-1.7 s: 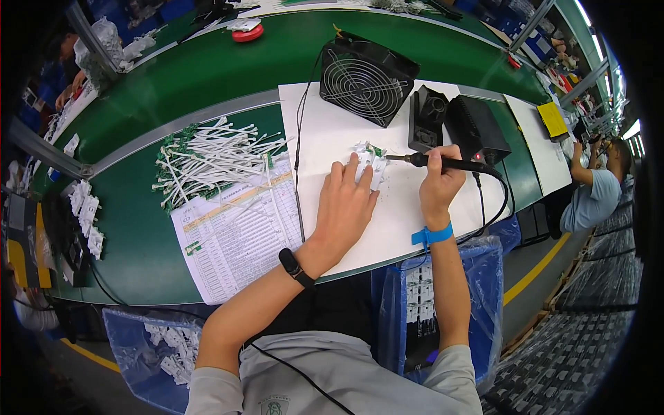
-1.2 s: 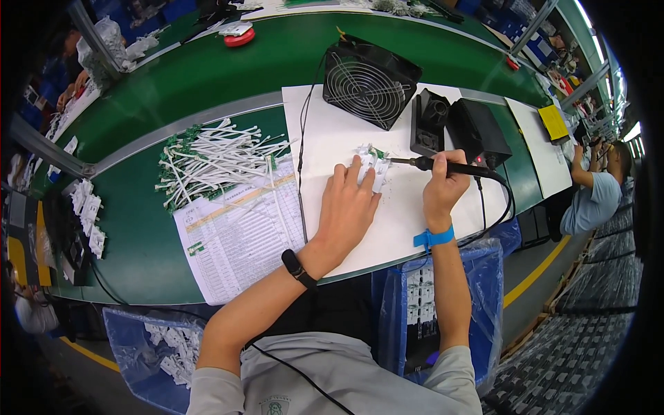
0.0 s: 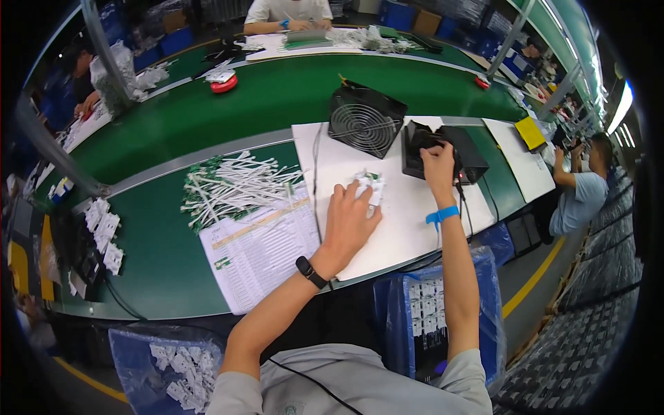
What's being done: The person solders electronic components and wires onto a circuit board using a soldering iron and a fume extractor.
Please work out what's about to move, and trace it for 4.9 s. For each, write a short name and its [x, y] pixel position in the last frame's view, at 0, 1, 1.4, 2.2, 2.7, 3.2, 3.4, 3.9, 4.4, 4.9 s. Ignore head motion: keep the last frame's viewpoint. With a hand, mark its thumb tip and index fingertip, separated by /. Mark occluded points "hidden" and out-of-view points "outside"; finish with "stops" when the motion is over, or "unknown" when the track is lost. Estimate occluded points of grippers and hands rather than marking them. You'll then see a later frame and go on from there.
white plastic housing with wired board: [369, 188] [140, 154] stops
white plastic housing: [113, 258] [113, 258] [121, 248] [168, 239] [213, 257] [237, 253] [250, 254] [258, 273] [256, 239] [320, 193]
small green circuit board with white wire: hidden hidden hidden [212, 242] [220, 233] [243, 240] [253, 239] [274, 266] [272, 234] [329, 184]
left hand: [372, 209]/[367, 189] [129, 226]/[97, 216] [143, 247]/[121, 243] [180, 251]/[144, 226] [215, 281]/[174, 211] [205, 232]/[238, 217] [218, 235]/[246, 230] [279, 279]/[275, 274] [265, 237]/[263, 231] [327, 186]/[315, 171]
right hand: [421, 148]/[430, 146] [328, 251]/[332, 248] [222, 173]/[222, 164] [211, 248]/[213, 236] [221, 236]/[220, 226] [252, 241]/[250, 232] [260, 241]/[254, 234] [278, 270]/[277, 256] [292, 251]/[284, 235] [333, 235]/[326, 217]

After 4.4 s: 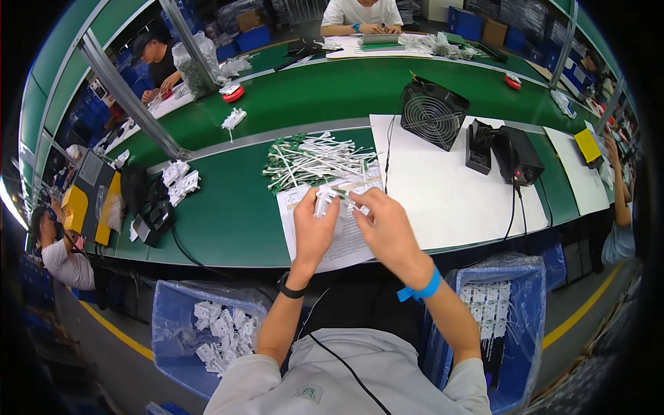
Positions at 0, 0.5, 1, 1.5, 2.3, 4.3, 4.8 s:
black soldering iron: [493, 136] [493, 136] [494, 143] [493, 145] [491, 186] [481, 192] [483, 193]
white plastic housing: [327, 201] [390, 167] [429, 194] [429, 187] [434, 184] stops
small green circuit board with white wire: [342, 194] [396, 162] [436, 192] [433, 187] stops
left hand: [335, 199]/[334, 195] [394, 162]/[384, 149] [432, 194]/[424, 179] [428, 189]/[425, 172] [424, 205]/[433, 191] [423, 204]/[430, 192] [419, 200]/[430, 184]
right hand: [358, 211]/[353, 197] [396, 205]/[391, 190] [486, 132]/[489, 131] [485, 131]/[487, 136] [487, 169]/[489, 172] [470, 174]/[473, 179] [477, 175]/[479, 179]

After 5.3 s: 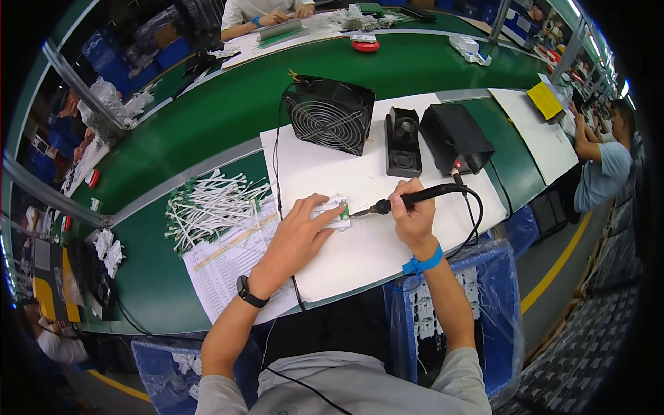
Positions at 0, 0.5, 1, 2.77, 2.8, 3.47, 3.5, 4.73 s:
black soldering iron: [409, 199] [408, 200] [408, 200] [405, 206] [405, 207] [395, 213] stops
white plastic housing: [333, 213] [333, 212] [334, 213] [345, 220] [345, 220] [345, 219] [345, 219] hidden
left hand: [329, 232]/[342, 208] [329, 231]/[342, 207] [330, 231]/[343, 207] [354, 242]/[342, 218] stops
right hand: [388, 195]/[393, 198] [388, 197]/[393, 201] [388, 196]/[393, 201] [393, 193]/[396, 197] [390, 194]/[394, 197] [381, 200]/[387, 201] stops

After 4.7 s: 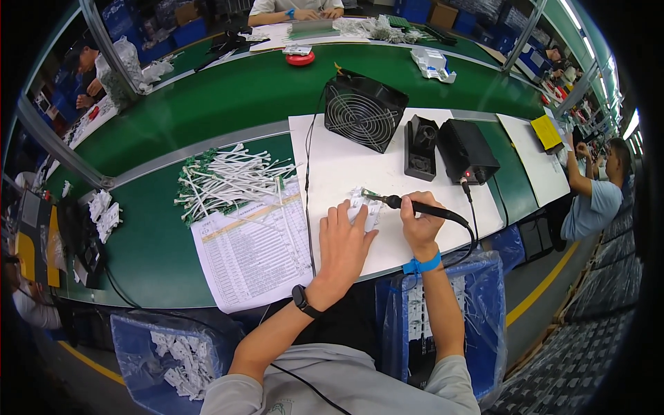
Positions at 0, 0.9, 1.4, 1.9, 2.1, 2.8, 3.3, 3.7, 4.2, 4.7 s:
black soldering iron: [417, 206] [432, 206] [430, 207] [429, 209] [431, 207] [453, 132] [437, 141] stops
white plastic housing: hidden [366, 208] [364, 208] [364, 208] [365, 207] [369, 206] [352, 215] [209, 162] [133, 134] [133, 134]
small green circuit board with white wire: hidden [372, 195] [371, 195] [371, 195] [372, 195] [374, 193] [357, 203] [211, 150] [131, 133] [131, 133]
right hand: [399, 196]/[405, 199] [421, 193]/[422, 200] [417, 194]/[419, 201] [417, 196]/[419, 202] [419, 195]/[421, 200] [441, 124]/[442, 129] [424, 147]/[431, 156] [409, 209]/[414, 214] [401, 208]/[406, 214] [212, 159]/[213, 149]

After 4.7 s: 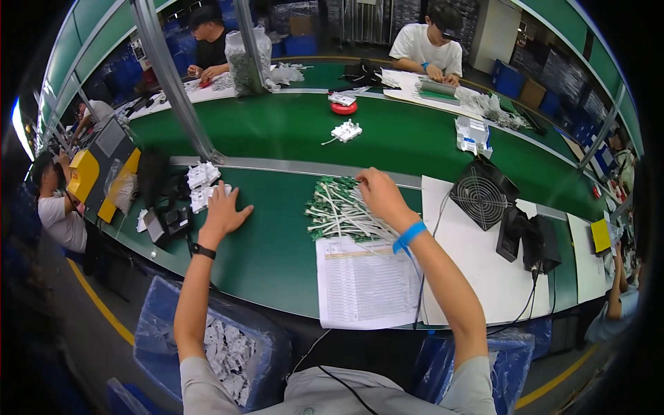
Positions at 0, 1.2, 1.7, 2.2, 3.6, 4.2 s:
black soldering iron: [522, 227] [522, 227] [522, 227] [522, 227] [533, 233] [523, 268]
white plastic housing: [215, 194] [323, 225] [342, 250] [351, 239] [471, 281] [479, 271]
small green circuit board with white wire: [358, 184] [340, 209] [352, 234] [372, 244] [467, 272] [470, 264]
left hand: [248, 209]/[233, 186] [318, 213]/[319, 208] [349, 243]/[338, 236] [355, 224]/[347, 232] [460, 274]/[460, 257] [458, 278]/[468, 262]
right hand: [358, 187]/[360, 179] [347, 207]/[349, 204] [356, 236]/[360, 225] [376, 254]/[375, 245] [526, 223]/[527, 225] [521, 262]/[522, 264]

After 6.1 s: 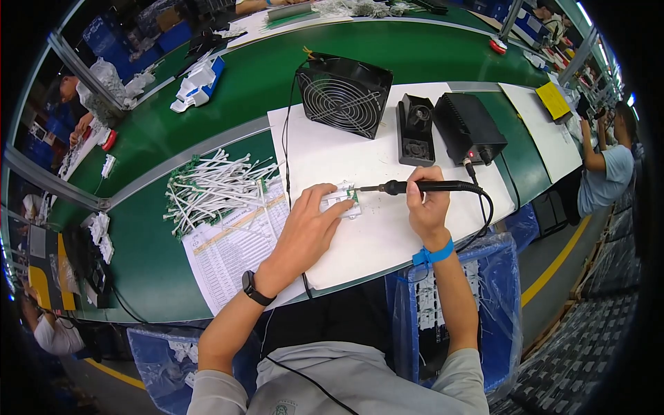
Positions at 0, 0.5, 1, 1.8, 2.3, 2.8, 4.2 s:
black soldering iron: [420, 187] [431, 191] [429, 191] [432, 192] [441, 178] [422, 187] [380, 212]
small green circuit board with white wire: [353, 195] [352, 197] [351, 197] [351, 196] [338, 178] [336, 177] [342, 184]
left hand: [336, 222]/[348, 203] [334, 220]/[348, 197] [332, 220]/[349, 194] [332, 219]/[349, 194] [347, 208]/[331, 182] [324, 197]/[324, 187] [345, 226]/[335, 205]
right hand: [403, 183]/[409, 179] [416, 184]/[422, 182] [405, 190]/[411, 186] [404, 191]/[411, 187] [420, 171]/[426, 162] [394, 161]/[403, 150] [376, 185]/[383, 187]

